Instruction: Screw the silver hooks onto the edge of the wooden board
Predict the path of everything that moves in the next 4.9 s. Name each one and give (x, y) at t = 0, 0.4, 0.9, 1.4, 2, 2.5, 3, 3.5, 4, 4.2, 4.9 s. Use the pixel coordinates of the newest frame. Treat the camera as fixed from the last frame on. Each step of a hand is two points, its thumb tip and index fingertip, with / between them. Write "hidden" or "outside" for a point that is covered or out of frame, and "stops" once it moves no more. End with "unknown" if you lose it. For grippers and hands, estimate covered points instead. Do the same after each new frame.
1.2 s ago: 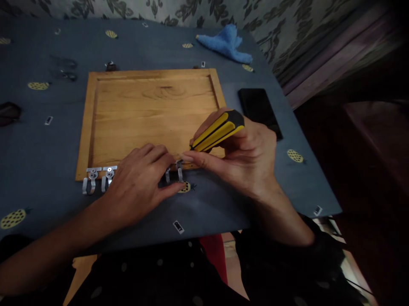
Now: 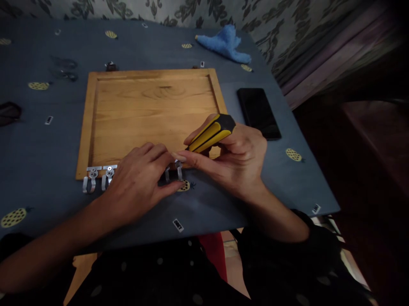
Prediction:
yellow and black screwdriver: (208, 136) (236, 120) (213, 131) (212, 130) (207, 134) (202, 134) (207, 131) stops
left hand: (180, 178)/(175, 164) (179, 179)/(173, 166) (180, 178)/(174, 164) (179, 177)/(175, 163) (182, 181)/(176, 164) (180, 175)/(177, 163) (56, 114)/(66, 115) (62, 90)/(51, 79) (63, 85)/(51, 74) (64, 86)/(54, 77) (57, 86)/(50, 78)
right hand: (172, 146)/(190, 156) (179, 137)/(199, 147) (174, 144)/(194, 150) (172, 146)/(192, 155) (171, 148)/(193, 157) (176, 140)/(192, 154) (180, 139)/(188, 147) (176, 140)/(187, 147) stops

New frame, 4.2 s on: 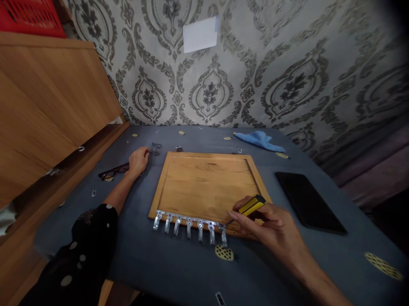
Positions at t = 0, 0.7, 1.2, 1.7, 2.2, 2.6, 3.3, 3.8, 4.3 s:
left hand: (153, 154)/(149, 150) (150, 154)/(148, 150) (155, 150)/(152, 146) (153, 149)/(152, 150) (207, 201)/(203, 196) (222, 217)/(216, 218) (263, 217)/(265, 213) (258, 218)/(258, 217) (259, 216)/(256, 216)
right hand: (227, 209)/(233, 217) (227, 210)/(233, 217) (227, 210)/(233, 218) (227, 210)/(235, 220) (229, 211)/(235, 219) (230, 213)/(236, 221) (230, 213)/(246, 230) (230, 233)/(227, 231) (228, 232)/(222, 233)

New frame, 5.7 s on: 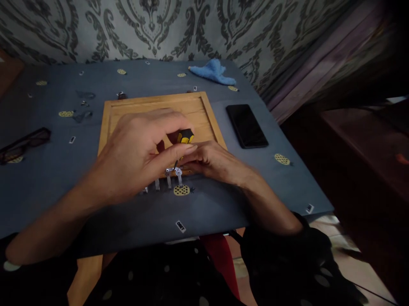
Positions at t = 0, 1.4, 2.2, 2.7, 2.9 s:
left hand: (199, 142)/(191, 145) (193, 142)/(187, 142) (195, 140)/(187, 145) (195, 140)/(188, 147) (194, 142)/(185, 152)
right hand: (183, 165)/(174, 170) (182, 160)/(176, 169) (182, 159)/(184, 163) stops

